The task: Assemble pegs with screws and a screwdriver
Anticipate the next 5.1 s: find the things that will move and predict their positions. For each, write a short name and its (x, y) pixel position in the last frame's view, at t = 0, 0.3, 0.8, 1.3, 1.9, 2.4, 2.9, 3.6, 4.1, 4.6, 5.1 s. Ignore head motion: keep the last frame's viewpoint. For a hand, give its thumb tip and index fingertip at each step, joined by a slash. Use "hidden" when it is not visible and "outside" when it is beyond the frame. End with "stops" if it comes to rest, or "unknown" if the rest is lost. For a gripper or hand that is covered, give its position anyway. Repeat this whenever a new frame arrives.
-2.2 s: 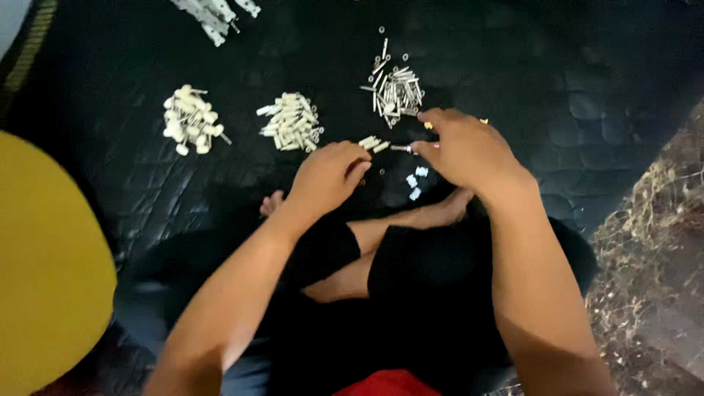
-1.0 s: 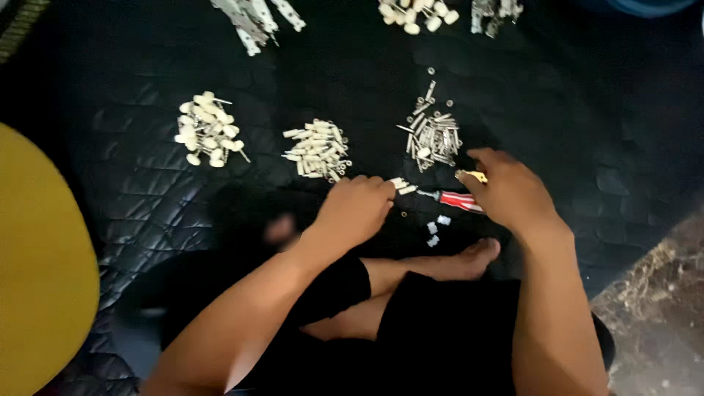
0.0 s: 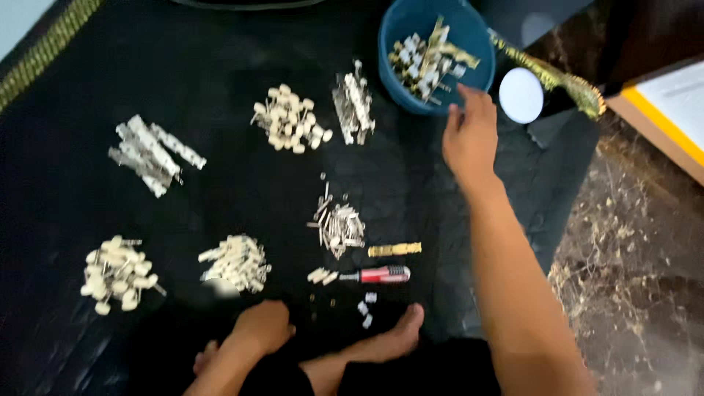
stars-and-stripes screwdriver: (376, 275) (376, 275) (376, 275) (376, 275) (376, 275) (375, 272) (377, 277) (365, 263) (365, 227) (331, 276) (327, 276)
gold three-peg tuner assembly with white knobs: (436, 46) (431, 43) (462, 42) (375, 299) (288, 255) (255, 245) (243, 245) (259, 246) (262, 246) (283, 252) (280, 257)
left hand: (294, 327)/(278, 327) (292, 317)/(279, 319) (295, 331)/(282, 338) (354, 335)/(347, 274) (308, 277)/(295, 272) (284, 258)/(269, 259) (278, 258)/(258, 254) (285, 261)/(270, 232) (266, 250)/(274, 238) (281, 257)/(288, 238) (280, 260)/(286, 239)
right hand: (454, 103)/(459, 82) (425, 66)/(431, 51) (461, 53)/(463, 48) (414, 283)/(403, 282) (370, 277)/(375, 261) (381, 278)/(388, 268) (389, 280)/(392, 270) (356, 282)/(368, 261) (363, 248)/(374, 231) (335, 292)/(333, 265) (332, 287)/(328, 266)

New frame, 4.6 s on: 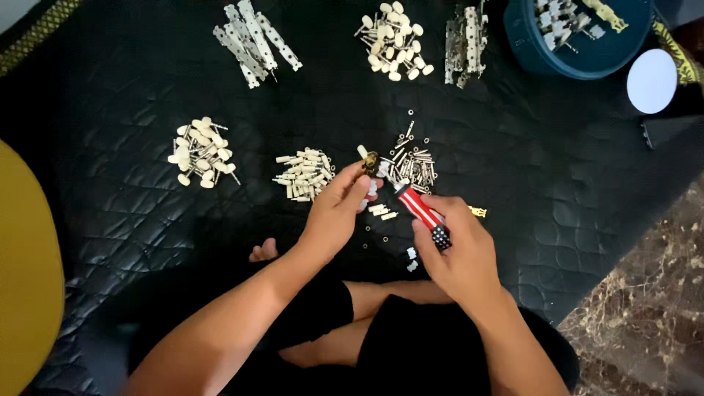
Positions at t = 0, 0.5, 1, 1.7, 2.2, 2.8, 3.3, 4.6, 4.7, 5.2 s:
stars-and-stripes screwdriver: (417, 207) (414, 206) (414, 210) (420, 217) (422, 220) (427, 222) (420, 223) (424, 228) (425, 224) (404, 213)
gold three-peg tuner assembly with white knobs: (371, 173) (373, 174) (368, 172) (371, 179) (373, 183) (375, 185) (374, 189) (379, 193) (380, 191) (367, 170)
left hand: (365, 177)/(370, 163) (368, 178)/(373, 162) (366, 179)/(369, 169) (369, 188)/(365, 185) (368, 194)/(364, 199) (371, 193)/(369, 192) (370, 196)/(365, 194) (371, 206)/(368, 207) (370, 199)/(369, 204) (363, 177)/(367, 171)
right hand: (415, 223)/(420, 197) (415, 218)/(417, 196) (418, 229)/(418, 204) (433, 230)/(423, 206) (425, 238)/(420, 213) (429, 240)/(432, 208) (423, 234)/(419, 211) (420, 245)/(415, 217) (423, 242)/(420, 213) (414, 234)/(407, 203)

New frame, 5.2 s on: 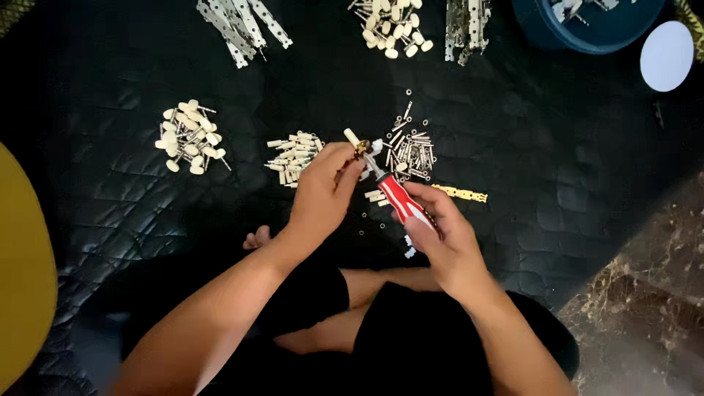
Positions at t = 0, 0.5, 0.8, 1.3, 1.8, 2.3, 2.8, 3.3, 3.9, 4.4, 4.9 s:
stars-and-stripes screwdriver: (400, 199) (403, 201) (401, 203) (389, 214) (395, 208) (403, 216) (419, 210) (416, 213) (399, 212) (403, 203) (416, 209)
gold three-peg tuner assembly with white knobs: (363, 154) (364, 152) (365, 154) (365, 161) (363, 161) (369, 180) (372, 187) (374, 187) (364, 178) (367, 178) (370, 179)
left hand: (358, 161)/(362, 155) (360, 163)/(351, 159) (360, 164)/(343, 115) (357, 169)/(369, 144) (354, 171)/(362, 144) (363, 184)/(370, 157) (367, 195)/(375, 170) (366, 194)/(373, 172) (358, 189)/(364, 162) (362, 182)/(367, 159) (367, 180)/(374, 159)
right hand: (411, 221)/(405, 189) (407, 221)/(406, 188) (417, 217)/(401, 188) (399, 226)/(391, 196) (401, 225)/(397, 191) (402, 227)/(395, 202) (418, 223)/(423, 191) (410, 225)/(413, 201) (396, 222)/(397, 198) (407, 216)/(399, 198) (411, 223)/(410, 195)

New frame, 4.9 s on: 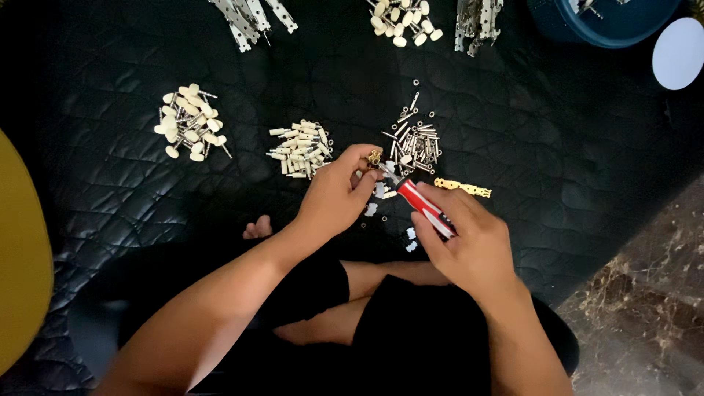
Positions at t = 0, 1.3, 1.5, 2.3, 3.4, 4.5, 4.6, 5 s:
stars-and-stripes screwdriver: (420, 202) (419, 203) (417, 203) (426, 200) (420, 203) (420, 185) stops
right hand: (415, 216)/(415, 188) (415, 215)/(418, 187) (414, 214)/(418, 186) (419, 211)/(425, 180) (414, 213)/(415, 185) (442, 211)/(471, 196) (441, 212)/(465, 196) (441, 208)/(460, 193)

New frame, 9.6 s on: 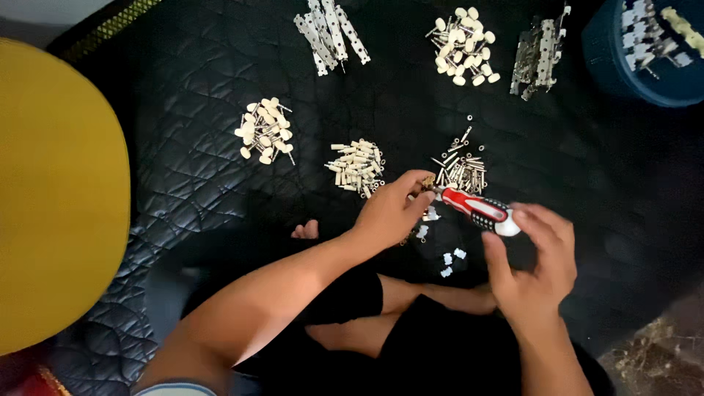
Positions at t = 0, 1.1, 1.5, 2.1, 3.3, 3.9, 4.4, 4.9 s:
stars-and-stripes screwdriver: (473, 208) (453, 281) (420, 293) (420, 295) (462, 222) (462, 199) (465, 208) (469, 206)
gold three-peg tuner assembly with white knobs: (425, 201) (372, 255) (377, 254) (381, 255) (410, 215) (408, 204) stops
left hand: (429, 195)/(431, 178) (375, 245)/(378, 219) (379, 248)/(380, 222) (384, 253)/(387, 228) (415, 204)/(421, 187) (412, 195)/(413, 179) stops
right hand: (493, 232)/(514, 215) (474, 314)/(476, 297) (416, 310)/(420, 277) (416, 310)/(419, 280) (461, 234)/(492, 210) (471, 217)/(501, 197) (486, 225)/(498, 207) (493, 223)/(508, 210)

